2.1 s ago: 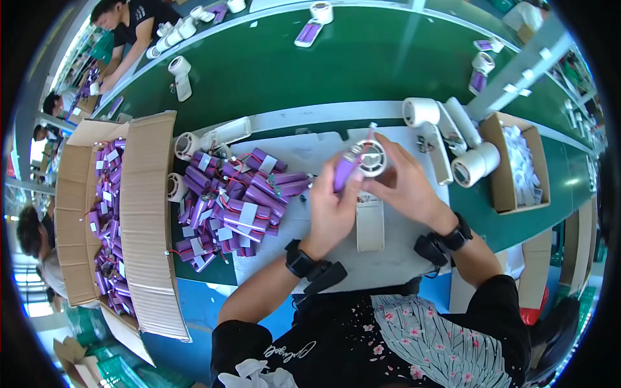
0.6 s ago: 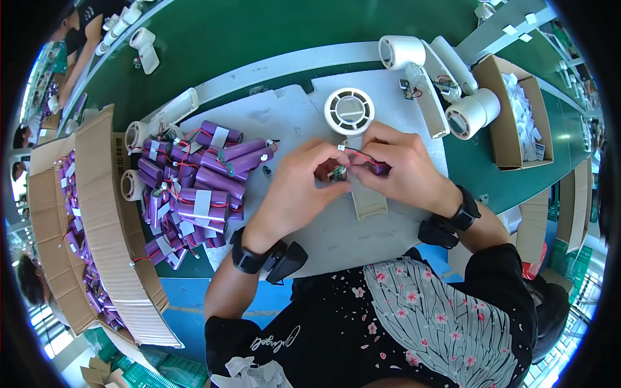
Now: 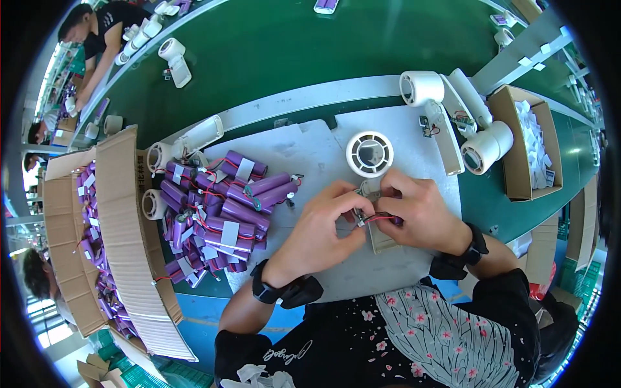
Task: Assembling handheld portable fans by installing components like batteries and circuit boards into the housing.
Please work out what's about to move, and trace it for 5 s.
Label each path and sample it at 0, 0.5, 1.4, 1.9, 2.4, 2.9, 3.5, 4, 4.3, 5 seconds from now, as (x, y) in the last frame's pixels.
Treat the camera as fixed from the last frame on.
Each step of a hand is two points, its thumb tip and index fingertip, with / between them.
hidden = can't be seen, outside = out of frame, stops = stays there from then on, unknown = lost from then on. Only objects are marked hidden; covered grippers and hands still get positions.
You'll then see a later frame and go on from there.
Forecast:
purple battery pack with wires: (394, 219) hidden hidden hidden hidden (399, 200) (398, 198) (398, 196) stops
left hand: (358, 226)/(370, 211) (363, 213)/(364, 199) (355, 209)/(361, 188) (355, 208)/(358, 181) (354, 207)/(358, 185) (350, 208)/(355, 189) (354, 204)/(366, 175) (355, 200)/(360, 177) stops
right hand: (379, 216)/(383, 209) (378, 205)/(378, 200) (377, 208)/(374, 202) (379, 204)/(379, 202) (380, 205)/(378, 201) (380, 202)/(379, 200) (379, 198)/(375, 181) (374, 198)/(376, 175) (374, 197)/(369, 171) (375, 194)/(370, 172)

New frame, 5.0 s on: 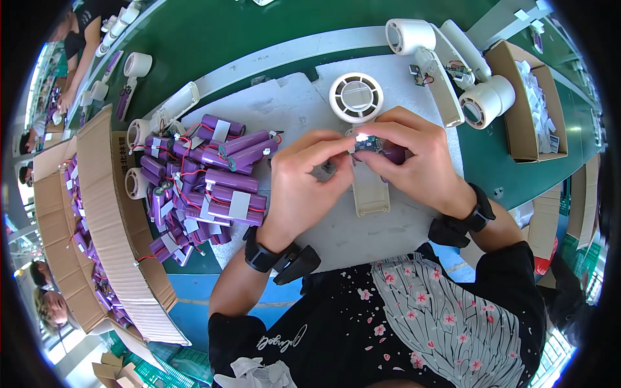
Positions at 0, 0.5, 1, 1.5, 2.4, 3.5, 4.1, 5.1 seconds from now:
white handheld fan housing with circuit board: (363, 141) (363, 138) (363, 138) (366, 138) (380, 134) (359, 140) stops
purple battery pack with wires: (394, 152) (400, 159) (400, 156) (406, 146) (423, 163) (401, 163) (407, 162) (412, 161)
white handheld fan housing with circuit board: hidden hidden hidden hidden outside (373, 62) stops
left hand: (346, 160)/(353, 136) (358, 170)/(355, 139) (359, 166)/(350, 135) (358, 149)/(370, 139) (369, 155)/(383, 136) (353, 162)/(365, 141) stops
right hand: (367, 154)/(360, 129) (374, 156)/(368, 142) (373, 151)/(368, 136) (379, 145)/(378, 126) outside (419, 176)/(417, 160) (426, 180)/(427, 175) (440, 163)/(442, 158)

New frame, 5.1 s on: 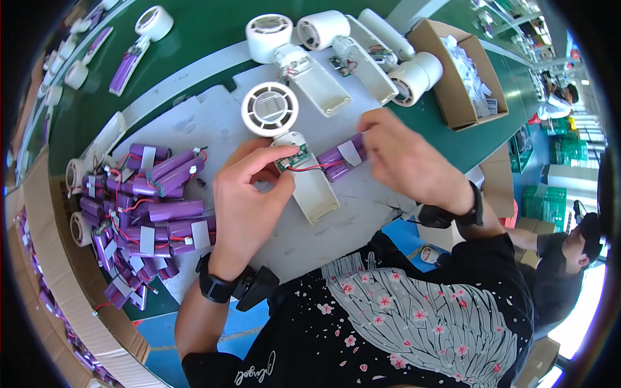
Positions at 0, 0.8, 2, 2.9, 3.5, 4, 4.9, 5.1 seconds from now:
white handheld fan housing with circuit board: (288, 147) (263, 158) (264, 165) (257, 165) (256, 155) (257, 147) (263, 148) (264, 156)
purple battery pack with wires: (343, 157) (338, 158) (354, 201) (318, 199) (317, 193) (305, 192) (308, 198) (309, 202)
left hand: (285, 175)/(291, 148) (286, 174)/(293, 148) (295, 174)/(299, 144) (290, 170)/(298, 146) (290, 172)/(298, 149) (299, 186)/(300, 151) (311, 193)/(303, 152) (309, 194)/(305, 153)
right hand: (374, 153)/(376, 148) (398, 126)/(397, 122) (378, 223)/(335, 164) (346, 214)/(309, 172) (353, 215)/(323, 186) (343, 216)/(331, 191) (313, 190)/(308, 170) (320, 184)/(317, 175)

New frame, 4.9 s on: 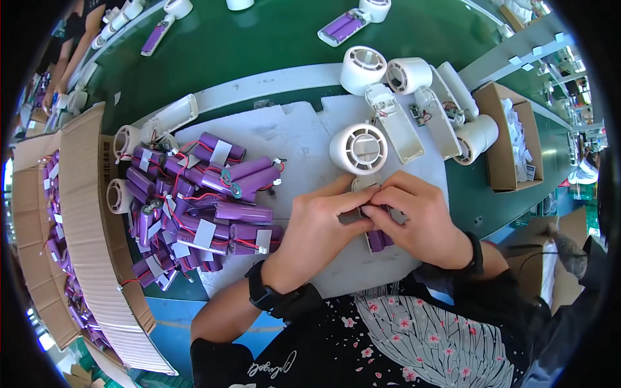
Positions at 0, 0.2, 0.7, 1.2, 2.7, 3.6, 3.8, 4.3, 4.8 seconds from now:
white handheld fan housing with circuit board: (366, 184) (363, 190) (354, 197) (329, 13) (339, 32) (339, 32) hidden hidden hidden
purple battery pack with wires: (377, 231) (375, 235) (377, 237) hidden (352, 45) (352, 45) hidden hidden hidden
white handheld fan housing with circuit board: (381, 102) (381, 102) (381, 102) (381, 102) (381, 102) (380, 162) stops
purple battery pack with wires: hidden hidden hidden hidden (348, 210) (418, 166) (414, 170) (403, 208) (401, 203)
left hand: (371, 224)/(375, 187) (368, 225)/(376, 188) (382, 220)/(385, 186) (375, 199)/(367, 150) (380, 297)/(396, 296) (376, 204)/(373, 177) (375, 199)/(368, 174) (364, 207)/(365, 180) (354, 202)/(367, 185)
right hand: (373, 222)/(375, 204) (379, 218)/(381, 209) (379, 247)/(384, 194) (356, 35)/(350, 12) (354, 216)/(333, 210) (393, 172)/(410, 165) (393, 175)/(404, 166) (381, 203)/(386, 195) (381, 198)/(389, 194)

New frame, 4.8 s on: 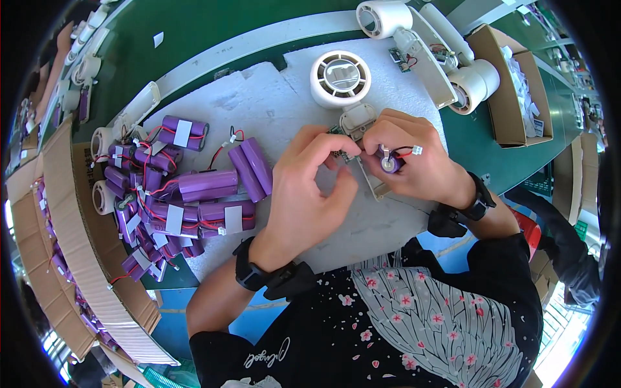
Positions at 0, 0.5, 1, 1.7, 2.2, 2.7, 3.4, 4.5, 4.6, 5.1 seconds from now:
white handheld fan housing with circuit board: (356, 119) (351, 128) (354, 134) (350, 134) (352, 134) (352, 134) (352, 135) (347, 139) stops
purple battery pack with wires: (391, 162) (380, 169) (413, 192) (415, 165) hidden hidden (407, 170) (393, 164) (393, 164) (391, 159)
left hand: (337, 166)/(347, 145) (336, 169)/(347, 148) (350, 178)/(353, 158) (346, 164)/(342, 162) (346, 172)/(346, 139) (341, 176)/(337, 128) (339, 180)/(338, 149) (336, 169)/(341, 139) (336, 169)/(342, 140) (339, 166)/(343, 142)
right hand: (368, 159)/(374, 153) (358, 162)/(365, 154) (382, 217)/(391, 211) (375, 163)/(367, 153) (372, 166)/(366, 158) (370, 168)/(366, 161) (372, 166)/(372, 161) (360, 162)/(351, 133) stops

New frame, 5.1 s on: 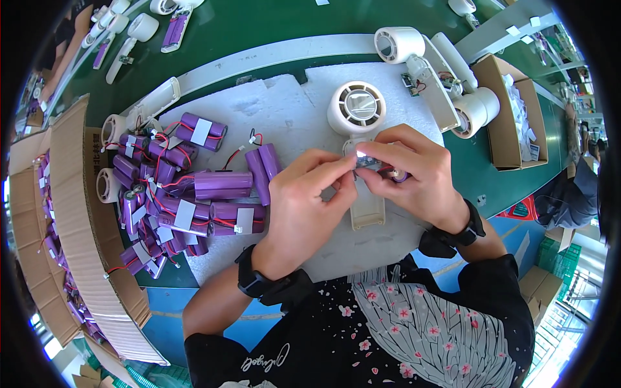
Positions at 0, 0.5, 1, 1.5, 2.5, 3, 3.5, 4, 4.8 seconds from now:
purple battery pack with wires: (397, 175) (403, 176) (406, 179) (406, 176) (400, 179) (405, 175) (406, 175) (407, 175) (412, 173)
left hand: (348, 179)/(354, 156) (353, 182)/(353, 147) (354, 182)/(352, 148) (358, 183)/(355, 151) (358, 175)/(376, 157) (356, 178)/(371, 154) (354, 178)/(369, 153) (355, 178)/(370, 153) (359, 173)/(373, 148)
right hand: (366, 174)/(359, 147) (371, 174)/(366, 153) (374, 171)/(368, 159) (375, 169)/(375, 154) (383, 182)/(389, 153) (422, 188)/(426, 179) (421, 184)/(421, 179) (418, 185)/(423, 177) (510, 142)/(515, 123)

